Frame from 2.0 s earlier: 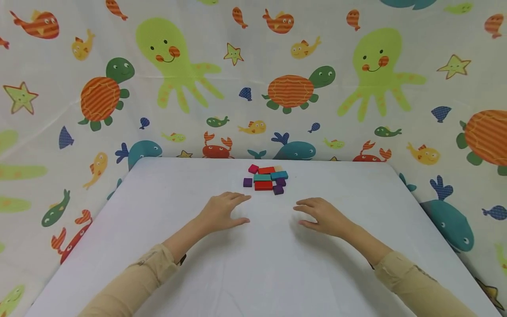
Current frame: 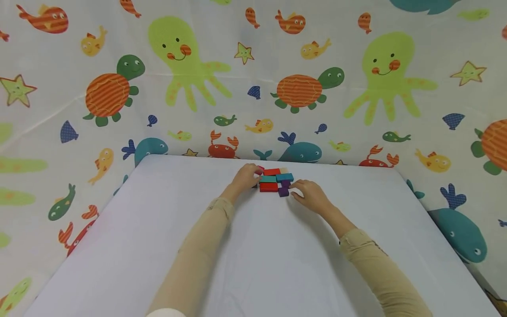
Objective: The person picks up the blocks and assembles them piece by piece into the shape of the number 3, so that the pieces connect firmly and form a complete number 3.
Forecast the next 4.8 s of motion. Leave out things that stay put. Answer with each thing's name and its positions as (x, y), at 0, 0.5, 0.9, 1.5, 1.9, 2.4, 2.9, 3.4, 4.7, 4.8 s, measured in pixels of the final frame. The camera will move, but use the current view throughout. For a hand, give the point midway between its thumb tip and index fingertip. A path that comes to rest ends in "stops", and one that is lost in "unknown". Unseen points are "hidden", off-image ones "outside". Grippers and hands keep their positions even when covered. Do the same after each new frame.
long teal block: (268, 180) (268, 180) (268, 180) (268, 179) (268, 179) (268, 179) (269, 180) (267, 180) (258, 182) (257, 183)
left hand: (257, 176) (259, 178) (259, 180) (258, 180) (258, 180) (258, 180) (259, 181) (257, 181) (251, 182) (250, 183)
right hand: (286, 192) (282, 189) (279, 183) (278, 176) (276, 177) (275, 178) (275, 179) (274, 177) stops

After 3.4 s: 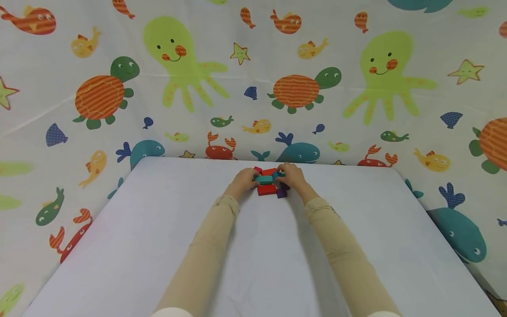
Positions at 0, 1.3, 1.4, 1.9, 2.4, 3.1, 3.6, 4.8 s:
long teal block: (265, 180) (257, 181) (256, 182) (251, 186) (250, 196) (250, 211) (253, 216) (258, 216)
small blue block: (276, 175) (276, 173) (276, 173) (277, 181) (281, 194) (282, 210) (277, 216) (273, 217)
left hand: (256, 181) (249, 182) (248, 182) (241, 189) (241, 196) (240, 213) (244, 218) (251, 217)
right hand: (272, 176) (270, 173) (270, 174) (272, 182) (276, 195) (278, 213) (273, 218) (268, 220)

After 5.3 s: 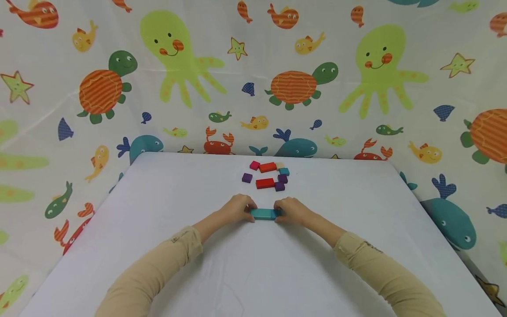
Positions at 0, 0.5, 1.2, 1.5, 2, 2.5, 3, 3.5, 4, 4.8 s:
right hand: (270, 217) (270, 218) (270, 217) (269, 216) (268, 216) (270, 205) (281, 179) (280, 168) stops

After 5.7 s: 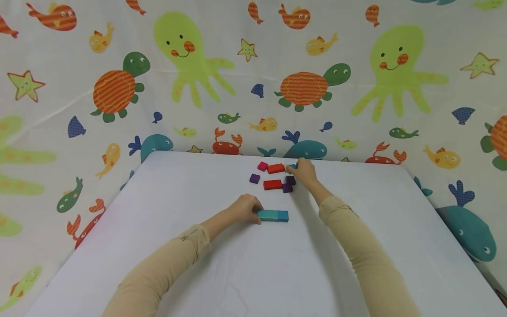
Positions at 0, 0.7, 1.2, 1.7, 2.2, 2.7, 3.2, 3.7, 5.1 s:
small blue block: (292, 167) (297, 178) (294, 191) (291, 201) (290, 205) stops
right hand: (287, 169) (294, 180) (290, 195) (288, 203) (287, 207) (286, 208) (285, 208) (283, 207) (288, 204)

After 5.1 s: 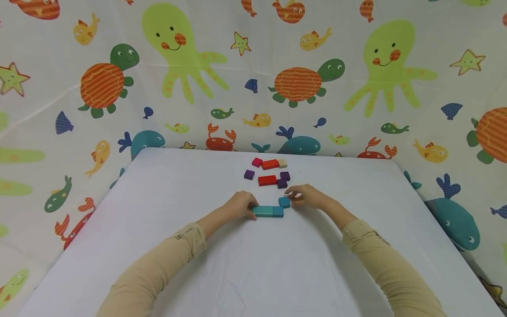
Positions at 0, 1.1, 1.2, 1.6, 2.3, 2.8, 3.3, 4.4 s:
right hand: (284, 200) (286, 200) (286, 200) (286, 200) (284, 191) (282, 185) (277, 184) (283, 185)

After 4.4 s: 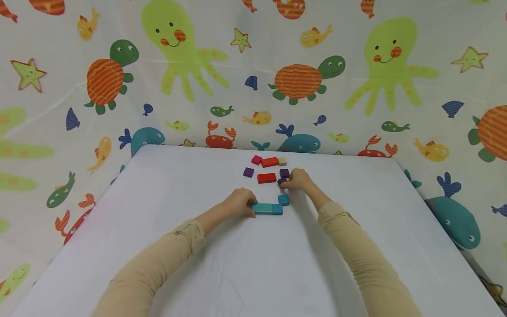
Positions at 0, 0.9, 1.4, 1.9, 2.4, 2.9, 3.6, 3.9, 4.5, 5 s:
small purple block: (283, 182) (286, 184) (290, 195) (287, 207) (286, 220) stops
right hand: (282, 183) (286, 187) (288, 197) (286, 211) (284, 223) stops

